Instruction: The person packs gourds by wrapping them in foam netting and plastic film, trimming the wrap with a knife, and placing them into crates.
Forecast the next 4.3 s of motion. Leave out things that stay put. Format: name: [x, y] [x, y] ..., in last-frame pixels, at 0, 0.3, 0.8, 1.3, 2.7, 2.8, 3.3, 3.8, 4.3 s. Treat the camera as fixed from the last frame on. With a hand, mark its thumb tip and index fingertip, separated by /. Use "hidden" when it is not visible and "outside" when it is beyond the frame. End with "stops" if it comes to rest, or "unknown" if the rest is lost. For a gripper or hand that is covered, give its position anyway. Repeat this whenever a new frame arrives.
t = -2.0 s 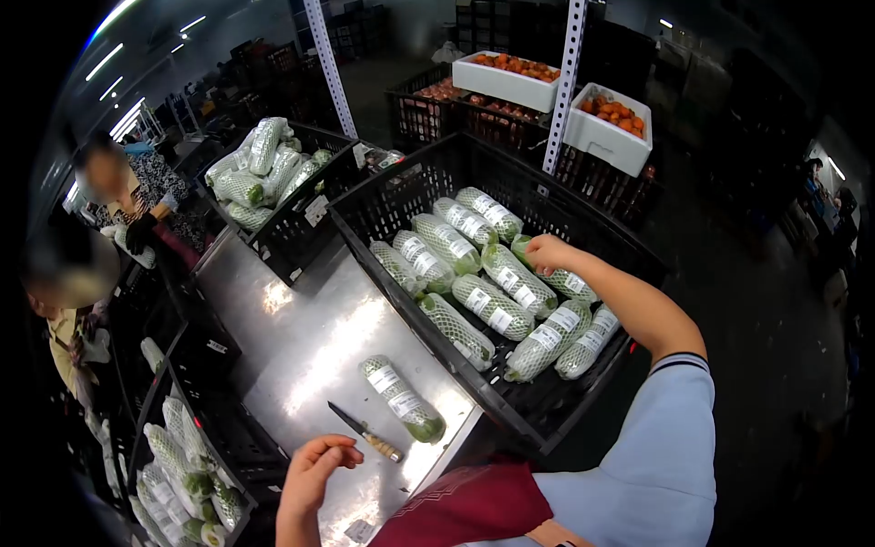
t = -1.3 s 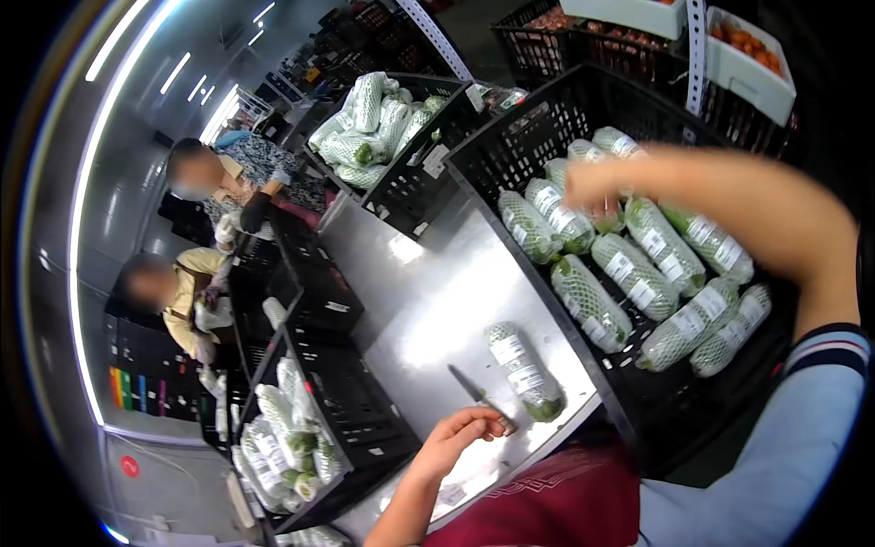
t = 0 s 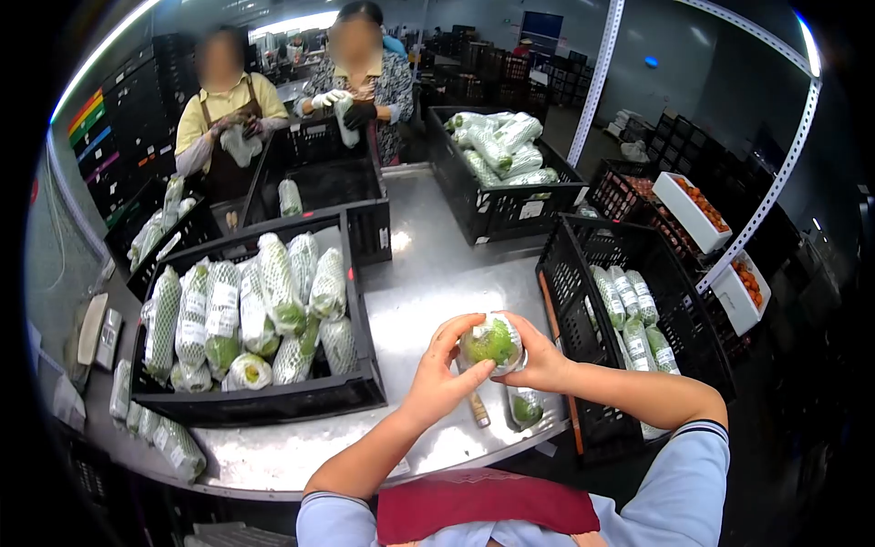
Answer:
plump green gourd in foam net and film: [491, 345] [445, 381] [426, 405] [435, 409] [455, 390] [440, 391] [452, 404] [443, 402] [440, 402]
left hand: [490, 366]/[478, 320] [424, 378]/[423, 363] [396, 382]/[403, 384] [399, 387]/[409, 391] [431, 366]/[463, 369] [416, 359]/[443, 361] [464, 430]/[441, 391] [447, 409]/[436, 376] [427, 375]/[434, 382]
right hand: [496, 379]/[496, 313] [455, 406]/[446, 351] [435, 432]/[430, 380] [444, 427]/[439, 382] [465, 417]/[465, 377] [478, 430]/[467, 400] [464, 382]/[468, 380] [462, 379]/[462, 384] [460, 387]/[461, 385]

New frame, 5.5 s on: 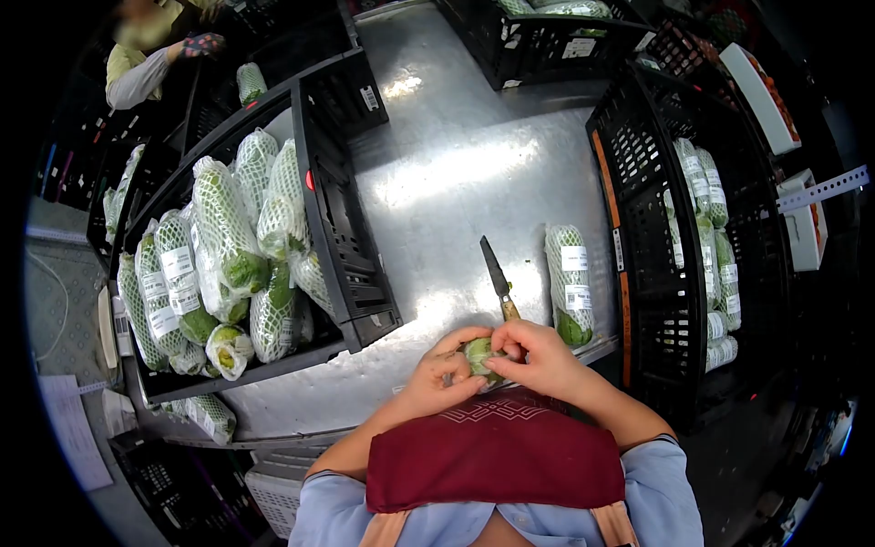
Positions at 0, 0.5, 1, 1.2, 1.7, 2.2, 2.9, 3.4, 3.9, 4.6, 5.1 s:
plump green gourd in foam net and film: [479, 360] [485, 367] [477, 373] [477, 375] [485, 377] [489, 381] [481, 394] [468, 403] stops
knife with wooden handle: [502, 286] [502, 286] [502, 286] [502, 286] [502, 286] [502, 286] [502, 286] [502, 286] [506, 295] [503, 396] [497, 389]
left hand: [482, 385]/[464, 384] [479, 369]/[480, 333] [471, 350]/[473, 332] [476, 348]/[478, 331] [480, 355]/[484, 362] [488, 373]/[496, 361] [479, 390]/[493, 377] [461, 391]/[478, 385] [472, 421]/[483, 392] [481, 426]/[492, 378] [480, 427]/[494, 381]
right hand: [492, 359]/[501, 352] [490, 335]/[497, 333] [504, 372]/[500, 362] [509, 377]/[506, 371] [523, 392]/[521, 386] [513, 391]/[516, 379] [500, 382]/[510, 379] [486, 382]/[495, 383] [504, 320]/[508, 291] [510, 396]/[519, 402] [501, 391]/[513, 402]

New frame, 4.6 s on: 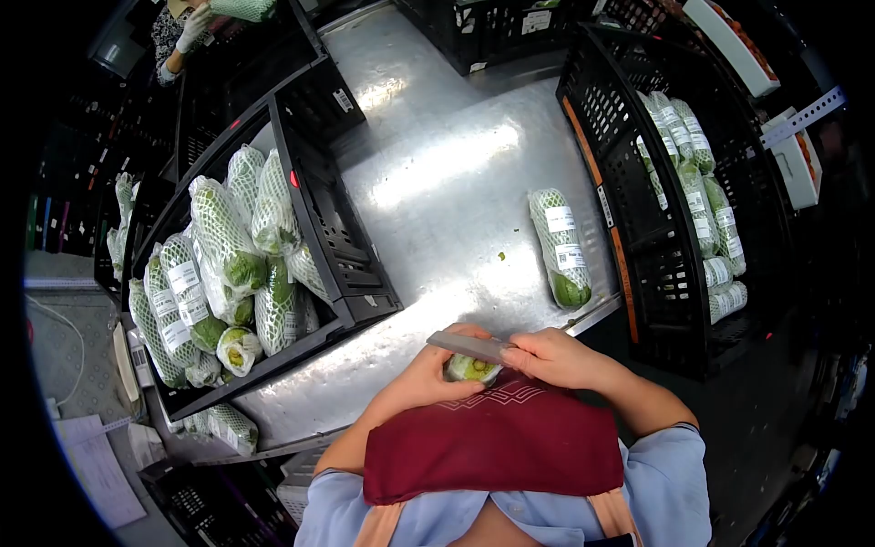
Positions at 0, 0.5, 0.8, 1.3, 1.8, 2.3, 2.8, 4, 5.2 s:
plump green gourd in foam net and film: [472, 366] [471, 366] [473, 369] [473, 372] [475, 373] [479, 371] [480, 367] [484, 371] [380, 394]
knife with wooden handle: [495, 351] [489, 347] [489, 354] [492, 363] [496, 374] [498, 374] [518, 297] [489, 321] [489, 321]
left hand: [482, 390]/[487, 341] [481, 391]/[489, 343] [483, 394]/[492, 342] [486, 399]/[496, 352] [483, 403]/[496, 354] [483, 401]/[497, 351] [484, 400]/[496, 345] [483, 399]/[475, 343] [300, 357]/[381, 328]
right hand: [506, 355]/[519, 363] [497, 351]/[513, 363] [498, 356]/[514, 365] [500, 369]/[510, 370] [505, 384]/[516, 384] [508, 388]/[517, 387] [516, 316]/[517, 306] [528, 367]/[528, 359] [446, 330]/[426, 317]

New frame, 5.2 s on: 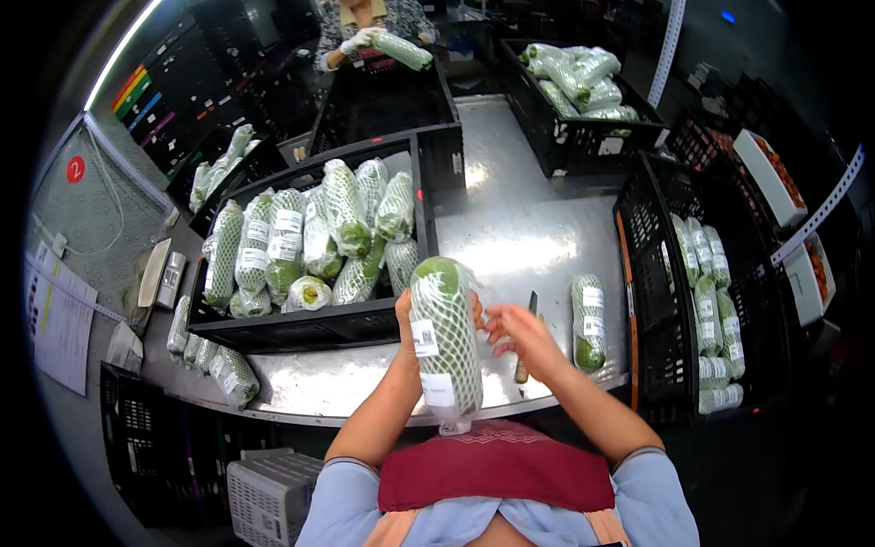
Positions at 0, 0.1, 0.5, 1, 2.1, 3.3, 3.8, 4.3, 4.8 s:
plump green gourd in foam net and film: [444, 338] [440, 325] [494, 315] [505, 280] [515, 285] [510, 301] [507, 302] [505, 295] [507, 312]
left hand: [404, 285]/[465, 292] [390, 278]/[451, 275] [445, 267]/[492, 263] [468, 242]/[501, 240] [497, 250]/[505, 250] [502, 286]/[501, 275] [491, 286]/[510, 282] [503, 308]/[483, 273] [505, 321]/[496, 288]
right hand: [504, 314]/[488, 310] [492, 347]/[475, 336] [541, 331]/[497, 341] [548, 315]/[508, 312] [533, 328]/[551, 288] [539, 325]/[530, 318] [529, 333]/[528, 319] [514, 340]/[520, 320] [503, 364]/[524, 327]

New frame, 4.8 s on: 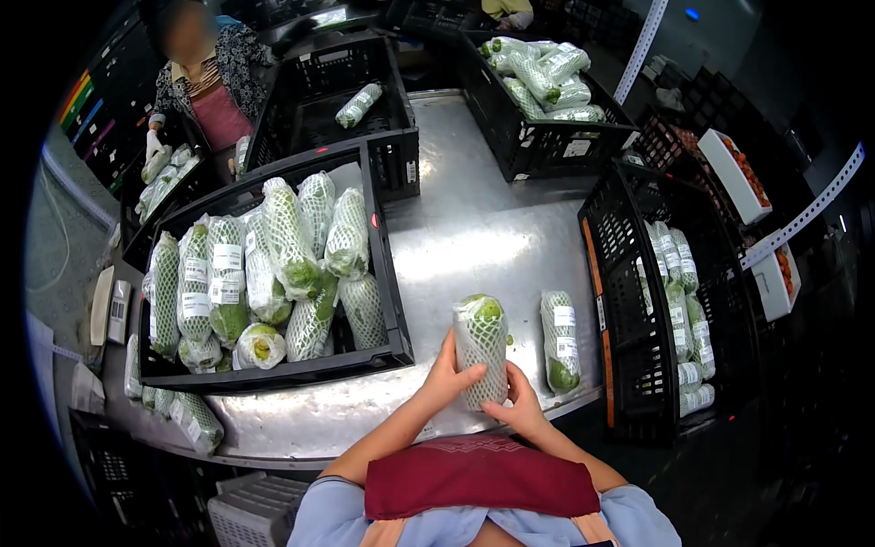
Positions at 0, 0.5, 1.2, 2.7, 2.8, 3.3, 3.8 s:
plump green gourd in foam net and film: [481, 350] [490, 372] [490, 395] [184, 405] [177, 401] [166, 406] [181, 428]
left hand: [483, 367]/[467, 324] [494, 403]/[479, 345] [490, 422]/[486, 369] [165, 423]/[182, 385] [167, 419]/[172, 387] [153, 423]/[165, 378] [169, 446]/[185, 407]
right hand: [482, 405]/[499, 362] [485, 403]/[505, 356] [490, 404]/[508, 363] [404, 408]/[396, 403] [407, 409]/[398, 400] [391, 418]/[385, 414] [396, 432]/[390, 429]

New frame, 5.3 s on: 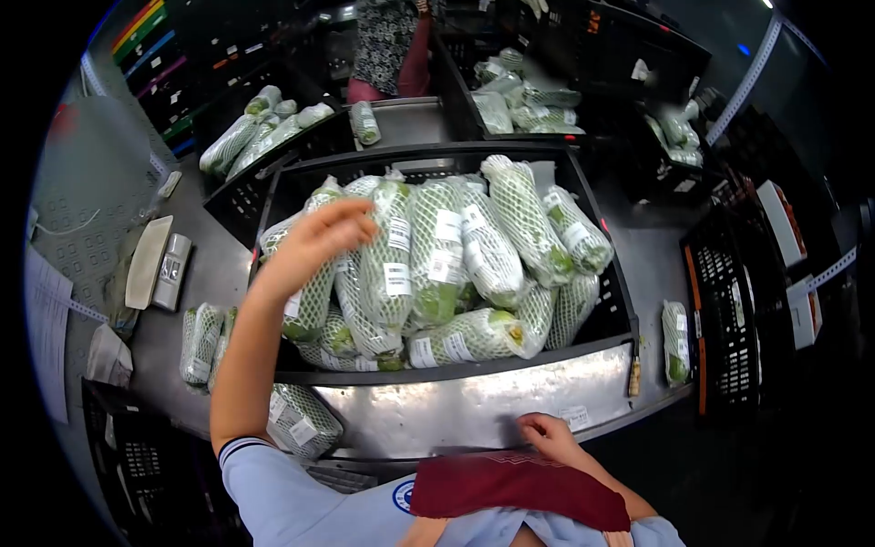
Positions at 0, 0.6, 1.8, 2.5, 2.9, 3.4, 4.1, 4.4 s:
slender green gourd in foam net and film: [675, 343] [675, 343] [654, 376] [648, 369] [625, 365] [619, 363] [645, 342] [646, 343]
left hand: [356, 228]/[372, 208] [559, 385]/[583, 363] [709, 400]/[714, 379] [700, 379]/[706, 368] [623, 321]/[622, 323] [603, 328]/[610, 328] [636, 334]/[633, 335] [668, 341]/[648, 327]
right hand: [523, 430]/[519, 423] [581, 424]/[576, 415] [661, 391]/[677, 360] [657, 389]/[673, 359] [688, 370]/[672, 359] [698, 376]/[688, 356] [709, 344]/[699, 330] [706, 343]/[690, 338]

